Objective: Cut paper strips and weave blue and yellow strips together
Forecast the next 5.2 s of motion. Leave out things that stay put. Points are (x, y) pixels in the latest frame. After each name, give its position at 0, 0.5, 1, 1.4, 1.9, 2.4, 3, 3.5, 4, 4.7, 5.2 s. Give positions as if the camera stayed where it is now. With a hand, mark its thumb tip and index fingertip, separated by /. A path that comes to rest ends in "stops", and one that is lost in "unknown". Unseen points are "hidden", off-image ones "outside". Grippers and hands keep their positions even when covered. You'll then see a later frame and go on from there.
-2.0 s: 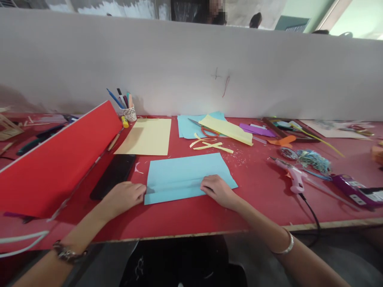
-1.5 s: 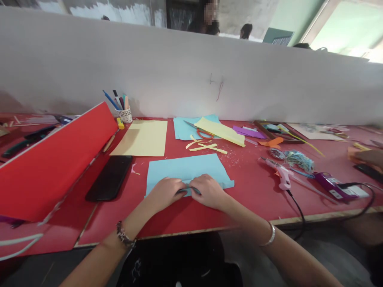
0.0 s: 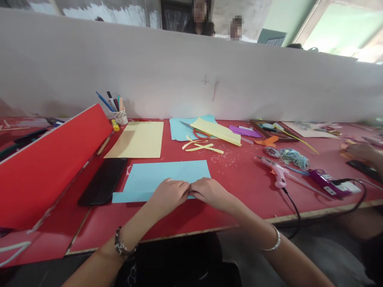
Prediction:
light blue creased paper sheet: (168, 179) (183, 179) (183, 177) (179, 177) (178, 183) (165, 186) (171, 187) (191, 187) (195, 178) (192, 152) (190, 155)
left hand: (186, 190)/(183, 196) (153, 190)/(151, 199) (157, 187)/(163, 178) (169, 188)/(175, 189) (177, 193)/(171, 201) (148, 196)/(151, 204) (176, 196)/(175, 205) (145, 195)/(151, 205) (160, 192)/(161, 193) (175, 164)/(172, 167) (175, 164)/(173, 171)
right hand: (189, 193)/(193, 199) (204, 190)/(210, 198) (203, 187)/(208, 194) (198, 190)/(196, 186) (190, 191)/(192, 196) (232, 172)/(229, 178) (189, 194)/(195, 201) (210, 191)/(213, 199) (197, 191)/(191, 194) (185, 162)/(186, 166) (192, 165)/(192, 169)

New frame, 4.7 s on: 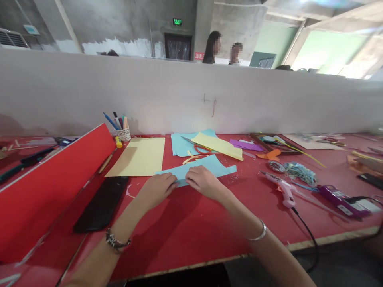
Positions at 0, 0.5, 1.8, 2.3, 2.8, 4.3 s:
light blue creased paper sheet: (193, 170) (191, 172) (173, 172) (172, 176) (168, 182) (178, 194)
left hand: (176, 183)/(172, 186) (175, 183)/(174, 189) (167, 182)/(166, 186) (165, 184)/(163, 191) (127, 196)/(124, 205) (157, 224)/(163, 225)
right hand: (186, 180)/(187, 184) (193, 183)/(193, 188) (189, 183)/(188, 186) (186, 184)/(190, 190) (188, 189)/(189, 194) (200, 222)/(199, 222)

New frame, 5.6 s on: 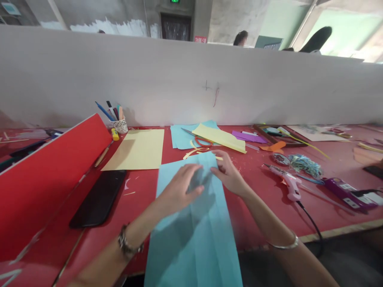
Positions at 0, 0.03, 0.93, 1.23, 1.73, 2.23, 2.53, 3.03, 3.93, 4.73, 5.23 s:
light blue creased paper sheet: (190, 223) (189, 222) (179, 230) (179, 231) (177, 232) (180, 233) (179, 233) (180, 234) (178, 232) (179, 214) (176, 200)
narrow light blue paper strip: hidden hidden hidden hidden hidden hidden (192, 170) (191, 170) (190, 174) (196, 171) (207, 166)
left hand: (203, 186)/(203, 168) (199, 177)/(198, 161) (189, 164)/(186, 175) (189, 164)/(188, 175) (184, 163)/(177, 174) (189, 168)/(185, 177) (185, 166)/(183, 174) (178, 164)/(177, 171) (169, 160)/(168, 168) (143, 151)/(144, 161) (134, 151)/(137, 159)
right hand: (210, 170)/(211, 155) (206, 169)/(207, 153) (187, 161)/(195, 172) (187, 164)/(192, 174) (189, 165)/(194, 176) (188, 169)/(193, 178) (187, 171)/(194, 181) (190, 167)/(193, 180) (189, 176)/(193, 185) (196, 173)/(201, 181) (209, 167)/(213, 175)

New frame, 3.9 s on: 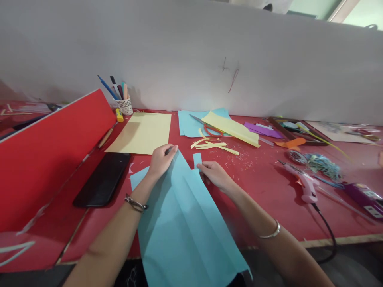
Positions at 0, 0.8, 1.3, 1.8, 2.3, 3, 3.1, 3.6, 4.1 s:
light blue creased paper sheet: (183, 222) (184, 204) (182, 189) (180, 178) (189, 210) (184, 201) (184, 199) (180, 190) (174, 183)
narrow light blue paper strip: (198, 163) (205, 161) (217, 157) (221, 155) (205, 163) (208, 158) (208, 157) (214, 151) (218, 147)
left hand: (177, 146)/(175, 156) (149, 135)/(149, 145) (140, 133)/(142, 143) (134, 133)/(137, 143) (162, 143)/(161, 151) (153, 140)/(153, 148) (152, 139)/(151, 148) (144, 139)/(144, 147) (135, 136)/(138, 144)
right hand: (197, 166)/(201, 175) (205, 163)/(209, 172) (218, 158)/(223, 167) (224, 153)/(228, 162) (207, 166)/(218, 174) (209, 163)/(217, 172) (210, 163)/(217, 172) (215, 160)/(221, 168) (221, 159)/(226, 165)

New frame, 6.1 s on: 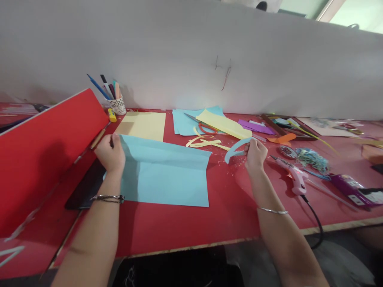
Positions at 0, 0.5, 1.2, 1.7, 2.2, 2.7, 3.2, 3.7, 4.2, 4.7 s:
light blue creased paper sheet: (165, 173) (172, 217) (177, 219) (178, 183) (181, 181) (181, 181) (181, 182) stops
narrow light blue paper strip: (236, 147) (207, 131) (205, 145) stops
left hand: (115, 135)/(116, 143) (156, 141)/(156, 149) (174, 143)/(177, 140) (181, 220)/(191, 212) (173, 214)/(167, 223) (171, 209)/(162, 217) (163, 211)/(151, 220) (154, 217)/(145, 224) (131, 222)/(127, 230) (191, 236)/(187, 212)
right hand: (251, 141)/(249, 146) (217, 152)/(212, 148) (205, 180)/(200, 180) (208, 195)/(207, 202) (191, 209)/(193, 214) (190, 204)/(198, 209) stops

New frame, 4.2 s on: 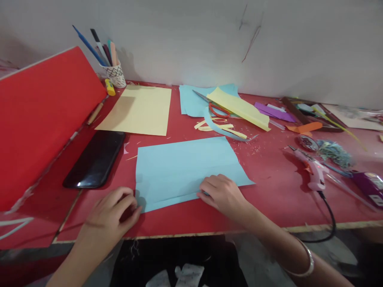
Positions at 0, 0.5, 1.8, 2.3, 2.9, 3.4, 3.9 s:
light blue creased paper sheet: (188, 170) (186, 170) (185, 173) stops
left hand: (134, 205)/(130, 212) (198, 225)/(193, 200) (195, 225)/(191, 200) (219, 225)/(207, 195) (229, 230)/(219, 196) (198, 237)/(200, 208) (162, 244)/(164, 214)
right hand: (198, 190)/(205, 196) (198, 192)/(205, 195) (231, 180)/(237, 187) (231, 180)/(236, 186) (235, 179)/(240, 185) stops

